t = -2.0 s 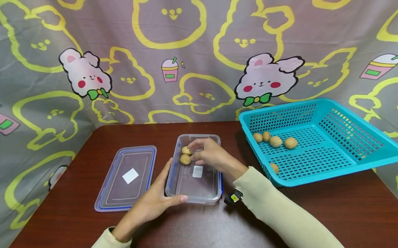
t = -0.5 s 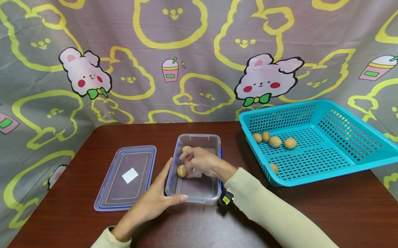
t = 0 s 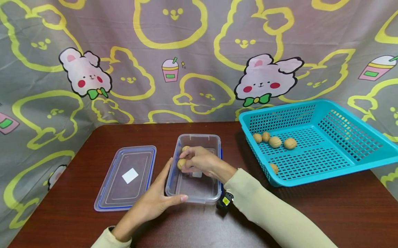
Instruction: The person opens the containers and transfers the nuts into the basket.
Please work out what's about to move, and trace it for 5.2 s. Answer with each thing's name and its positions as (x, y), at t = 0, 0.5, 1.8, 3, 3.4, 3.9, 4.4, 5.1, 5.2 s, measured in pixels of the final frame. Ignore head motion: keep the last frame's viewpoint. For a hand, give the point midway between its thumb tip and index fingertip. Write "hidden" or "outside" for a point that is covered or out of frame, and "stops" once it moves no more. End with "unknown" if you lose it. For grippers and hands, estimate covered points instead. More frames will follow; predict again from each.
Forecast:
light brown walnut: (182, 164) (181, 162) (234, 136) (268, 135) (266, 146) (267, 153) stops
right hand: (181, 165) (179, 161) (231, 134) (267, 133) (265, 145) (264, 152) (264, 148) (258, 129) (256, 128)

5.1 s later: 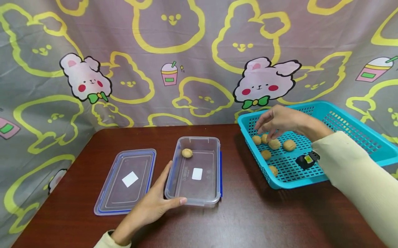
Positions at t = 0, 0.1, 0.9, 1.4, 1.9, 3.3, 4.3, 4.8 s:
right hand: (257, 131) (255, 130) (220, 143) (201, 144) (194, 145) (187, 156) (182, 155) (182, 158)

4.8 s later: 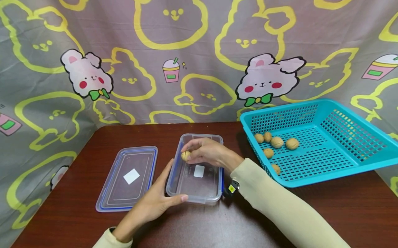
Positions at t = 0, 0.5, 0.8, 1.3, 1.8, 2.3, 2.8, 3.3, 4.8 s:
light brown walnut: (186, 156) (188, 158) (193, 158) (230, 141) (268, 128) (280, 140) (282, 150) (284, 153) (287, 156)
right hand: (184, 156) (185, 158) (189, 156) (227, 142) (266, 128) (280, 140) (282, 151) (281, 153) unknown

